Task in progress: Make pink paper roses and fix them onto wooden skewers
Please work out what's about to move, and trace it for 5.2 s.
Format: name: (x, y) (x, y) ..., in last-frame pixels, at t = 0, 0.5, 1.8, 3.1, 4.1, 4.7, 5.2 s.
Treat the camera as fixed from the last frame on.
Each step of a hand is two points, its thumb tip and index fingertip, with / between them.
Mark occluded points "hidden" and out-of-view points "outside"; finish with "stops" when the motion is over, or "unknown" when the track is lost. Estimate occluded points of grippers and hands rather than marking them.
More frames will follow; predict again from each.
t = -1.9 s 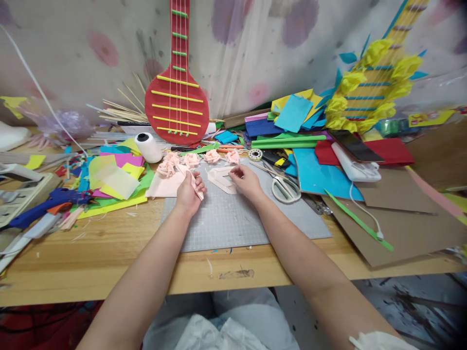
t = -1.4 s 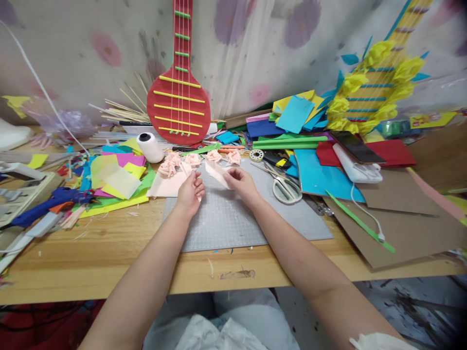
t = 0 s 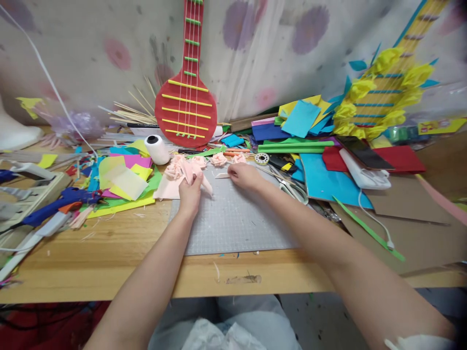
pink paper piece: (223, 176) (220, 175) (223, 195) (218, 183) (217, 186) (219, 191) (217, 191)
left hand: (203, 173)/(199, 179) (204, 173)/(200, 180) (216, 178)/(213, 181) (209, 177)/(200, 169) stops
right hand: (232, 175)/(229, 175) (228, 178)/(225, 173) (218, 182)/(219, 184) (219, 184)/(222, 183) (218, 189)/(221, 188) (216, 183)/(218, 185) (214, 183)/(215, 184)

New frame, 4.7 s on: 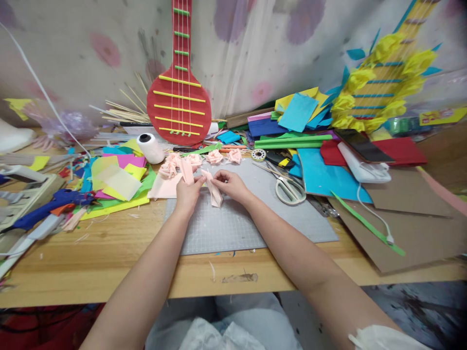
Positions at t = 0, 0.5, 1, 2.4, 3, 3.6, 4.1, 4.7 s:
folded pink paper strips: (187, 172) (184, 172) (177, 174) (193, 172) (199, 174) (196, 176) (201, 177) (211, 179)
pink paper piece: (214, 190) (212, 189) (207, 185) (206, 177) (207, 185) (214, 169) hidden hidden
left hand: (207, 176)/(197, 167) (206, 175)/(197, 167) (200, 172)/(193, 169) (209, 176)/(207, 180) (206, 174)/(212, 178) (200, 168)/(211, 175) (211, 174)/(217, 174) (221, 185)/(220, 191)
right hand: (211, 181)/(214, 183) (209, 181)/(211, 183) (208, 190)/(209, 185) (211, 184)/(214, 184) (209, 190)/(209, 190) (214, 175)/(220, 180) (203, 188)/(211, 193) (212, 174)/(213, 174)

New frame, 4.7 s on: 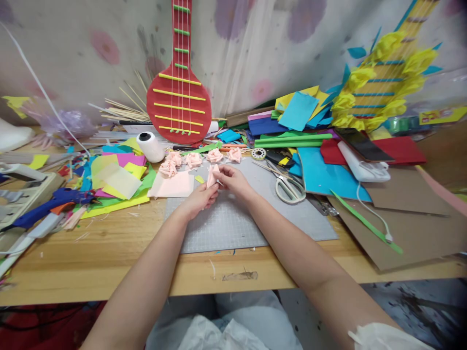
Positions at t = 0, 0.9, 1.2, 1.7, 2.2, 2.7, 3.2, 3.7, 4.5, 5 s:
folded pink paper strips: (212, 178) (213, 180) (212, 185) (214, 182) (215, 183) (216, 182) (217, 181) (215, 179) (219, 176) (219, 171)
right hand: (212, 172)/(213, 173) (219, 170)/(221, 173) (217, 172)/(220, 175) (216, 172)/(219, 174) (214, 179)/(219, 181) (215, 172)/(222, 177) (219, 166)/(219, 174) (212, 176)/(215, 182) (213, 174)/(209, 179) (218, 169)/(213, 171)

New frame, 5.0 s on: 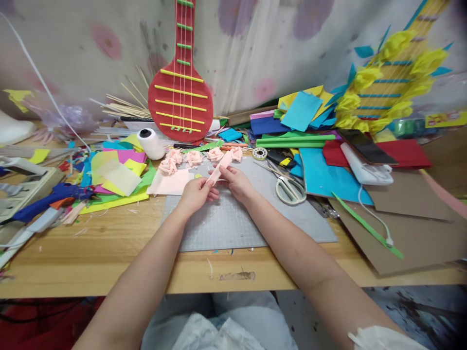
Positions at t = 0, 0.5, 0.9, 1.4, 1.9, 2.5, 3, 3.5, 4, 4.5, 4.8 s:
folded pink paper strips: (219, 170) (225, 170) (216, 176) (219, 180) (218, 181) (220, 175) (224, 171) (218, 176) (218, 181) stops
left hand: (216, 180)/(216, 187) (214, 179)/(212, 179) (212, 183)/(210, 189) (208, 185)/(208, 183) (210, 185)/(210, 181) (211, 183)/(211, 181) (213, 182)/(215, 180) (214, 183)/(212, 176) (215, 183)/(213, 187) stops
right hand: (218, 168)/(213, 169) (220, 169)/(221, 169) (216, 174)/(215, 170) (225, 182)/(224, 180) (225, 182)/(223, 179) (229, 173)/(231, 171) (236, 162)/(242, 160) (222, 176)/(229, 173) (218, 179)/(221, 178) (221, 178)/(223, 176) (224, 173)/(226, 174)

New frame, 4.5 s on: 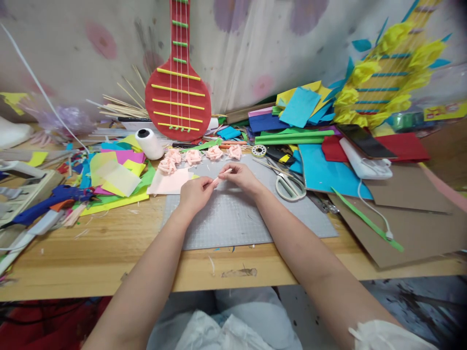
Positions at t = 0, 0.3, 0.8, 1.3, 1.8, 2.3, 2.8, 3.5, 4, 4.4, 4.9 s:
folded pink paper strips: (218, 179) (219, 178) (221, 175) (216, 177) (215, 175) (219, 169) (223, 166) (222, 168) (219, 167) (221, 167) (228, 163)
left hand: (216, 182)/(215, 187) (214, 182)/(213, 187) (217, 181)/(218, 187) (216, 178)/(217, 182) (216, 174)/(216, 175) (217, 173)/(219, 175) (216, 173)/(217, 177) (217, 175)/(210, 188) (220, 177)/(215, 176) (222, 176)/(222, 179) (215, 177)/(214, 182)
right hand: (220, 176)/(222, 175) (223, 172)/(226, 172) (216, 174)/(224, 165) (218, 170)/(221, 168) (213, 171)/(213, 175) (219, 163)/(220, 167) (223, 160)/(223, 164) (224, 161)/(224, 164) (219, 165)/(218, 168) (220, 165)/(220, 169) (233, 156)/(232, 159)

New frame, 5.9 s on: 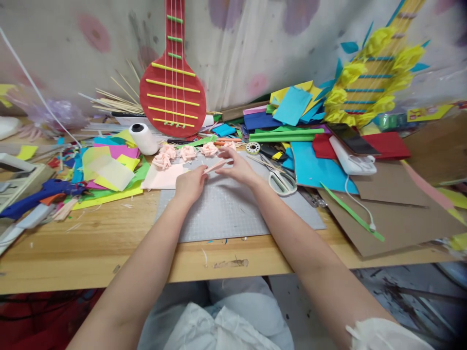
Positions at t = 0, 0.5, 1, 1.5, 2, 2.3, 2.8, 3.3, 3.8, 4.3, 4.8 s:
folded pink paper strips: (217, 166) (212, 173) (212, 174) (215, 169) (212, 179) (209, 174) (184, 167) (177, 168) (184, 161) (196, 164) hidden
small round tape dispenser: (252, 148) (252, 148) (252, 148) (252, 148) (252, 148) (252, 148) (249, 144) (246, 144) (211, 178) (213, 177) (217, 178)
left hand: (205, 175)/(206, 168) (208, 176)/(207, 171) (206, 177)/(205, 174) (204, 176)/(204, 172) (222, 187)/(219, 178) (217, 181)/(220, 186) (192, 164)/(194, 167) (184, 162)/(183, 167) (198, 175)/(197, 169) (209, 171)/(204, 176) unknown
right hand: (215, 172)/(215, 152) (220, 174)/(218, 172) (219, 176)/(218, 173) (225, 168)/(227, 168) (216, 181)/(213, 180) (211, 176)/(212, 174) (245, 146)/(248, 146) (239, 150)/(242, 148) (219, 185)/(217, 182) (213, 186)/(218, 182) (214, 180)/(224, 180)

